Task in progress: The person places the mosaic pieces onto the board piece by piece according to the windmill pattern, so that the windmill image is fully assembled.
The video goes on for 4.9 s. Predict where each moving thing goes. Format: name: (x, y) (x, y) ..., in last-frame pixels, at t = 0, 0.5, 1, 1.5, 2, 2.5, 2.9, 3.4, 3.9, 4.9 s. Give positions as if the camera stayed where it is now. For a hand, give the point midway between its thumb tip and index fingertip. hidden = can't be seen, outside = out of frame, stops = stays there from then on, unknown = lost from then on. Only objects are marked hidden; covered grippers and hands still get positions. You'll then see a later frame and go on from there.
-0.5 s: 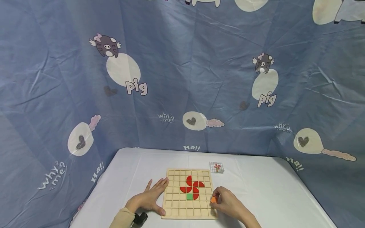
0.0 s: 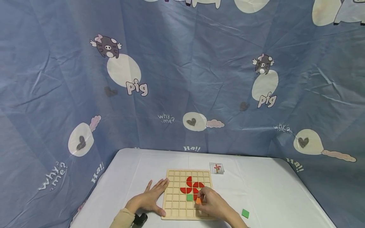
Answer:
orange square tile: (198, 201) (190, 204) stops
right hand: (193, 202) (186, 205) (185, 205) (185, 205) (185, 205) (185, 205) (189, 204) (210, 209) (233, 209) (242, 214)

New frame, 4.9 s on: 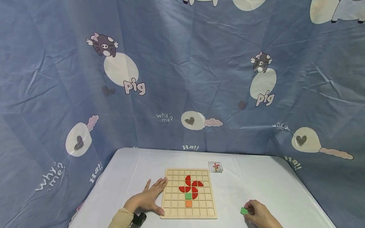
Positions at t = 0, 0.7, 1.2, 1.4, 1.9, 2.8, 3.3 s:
green square tile: (244, 211) (244, 210) (241, 208) (237, 205) (215, 202) (189, 211) (188, 212)
right hand: (240, 213) (240, 212) (238, 209) (234, 207) (212, 203) (186, 213) (184, 214)

